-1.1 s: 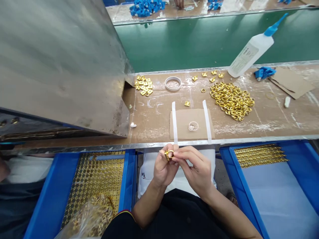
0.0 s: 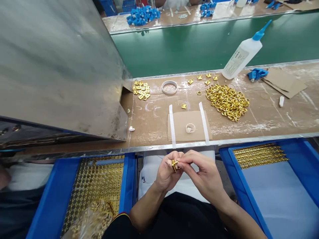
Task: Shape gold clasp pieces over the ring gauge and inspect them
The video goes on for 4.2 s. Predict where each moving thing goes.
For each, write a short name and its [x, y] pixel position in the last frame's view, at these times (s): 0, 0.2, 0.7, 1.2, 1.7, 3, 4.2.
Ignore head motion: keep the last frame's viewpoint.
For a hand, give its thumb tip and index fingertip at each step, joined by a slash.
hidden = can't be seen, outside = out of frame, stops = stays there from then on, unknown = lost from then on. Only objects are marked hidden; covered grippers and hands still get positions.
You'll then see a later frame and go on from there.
gold square clasp with ring: [175, 165] [174, 164] [171, 161] [171, 157] [171, 156] [169, 149] [176, 176]
left hand: [170, 161]/[174, 168] [169, 159]/[173, 168] [167, 154]/[172, 165] [166, 151]/[171, 163] [166, 149]/[171, 161] [164, 139]/[168, 152] [176, 185]/[172, 173]
right hand: [178, 163]/[176, 167] [177, 161]/[176, 166] [176, 159]/[173, 162] [176, 159]/[173, 165] [176, 159]/[173, 161] [175, 155]/[171, 156] [176, 186]/[167, 174]

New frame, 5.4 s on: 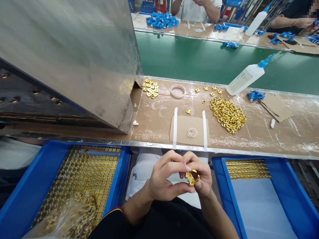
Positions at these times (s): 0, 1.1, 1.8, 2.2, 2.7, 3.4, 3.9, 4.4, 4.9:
gold square clasp with ring: [192, 177] [194, 111] stops
gold square clasp: hidden hidden hidden hidden [124, 160] [179, 161] [184, 144] [184, 138] [185, 141]
left hand: [197, 197]/[191, 171] [122, 152]/[126, 156] [113, 156]/[109, 155] [124, 152]/[120, 150] [124, 159]/[129, 161] [178, 163]/[177, 161] [185, 147]/[184, 144] [187, 140]/[184, 136] [187, 143]/[187, 139]
right hand: [196, 186]/[181, 176] [197, 116]/[198, 118] unknown

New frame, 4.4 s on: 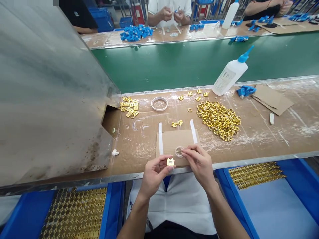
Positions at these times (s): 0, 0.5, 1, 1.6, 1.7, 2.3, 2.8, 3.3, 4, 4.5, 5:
gold square clasp: [170, 162] [174, 163] [175, 162] stops
thin applicator stick: [183, 152] [183, 151] [185, 149] [183, 160] [183, 160] [182, 160] stops
left hand: [173, 166]/[171, 158] [176, 166]/[176, 160] [175, 164]/[179, 159] stops
right hand: [185, 152]/[179, 151] [185, 149]/[180, 151] [189, 147]/[185, 149] [190, 158]/[187, 159] [189, 159]/[185, 160] [186, 160]/[182, 161] stops

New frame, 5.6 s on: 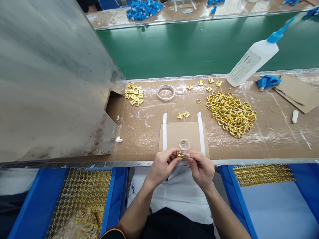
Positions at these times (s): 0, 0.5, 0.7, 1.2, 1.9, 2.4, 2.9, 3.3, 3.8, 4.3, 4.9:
thin applicator stick: [185, 155] [185, 155] [185, 155] [185, 155] [185, 155] [187, 144] [186, 144] [188, 143] [191, 144] [190, 152] [187, 154]
right hand: [190, 157]/[185, 157] [190, 157]/[185, 157] [190, 156]/[185, 157] [189, 157]/[184, 157] [190, 157]/[186, 157] [190, 143]/[185, 144] [189, 144]/[184, 144] [191, 143]/[187, 144] [197, 143]/[192, 143] [198, 152]/[193, 151] [191, 156]/[186, 155]

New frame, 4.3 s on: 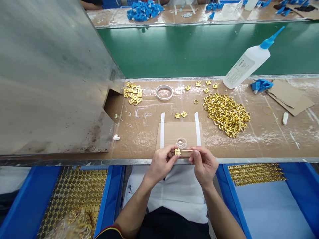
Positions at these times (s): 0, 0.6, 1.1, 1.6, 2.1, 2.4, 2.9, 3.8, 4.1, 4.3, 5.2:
thin applicator stick: [187, 150] [184, 152] [184, 152] [184, 153] [183, 152] [183, 152] [184, 152] [184, 152] [185, 144] [184, 143] [187, 142]
right hand: [195, 150]/[190, 150] [188, 154]/[183, 153] [187, 154]/[183, 153] [188, 154]/[183, 152] [188, 154]/[184, 152] [188, 153]/[184, 152] [188, 154]/[184, 153] [191, 154]/[186, 153] [189, 145]/[184, 144] [187, 144]/[182, 143] [193, 142]/[189, 142]

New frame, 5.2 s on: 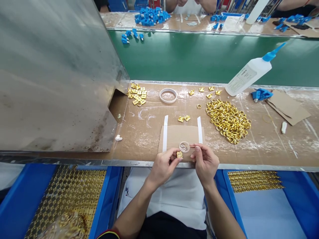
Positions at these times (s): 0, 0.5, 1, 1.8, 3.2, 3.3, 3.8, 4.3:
thin applicator stick: [190, 146] [187, 155] stops
right hand: [197, 147]/[192, 146] [193, 156]/[189, 155] [189, 157]/[184, 155] stops

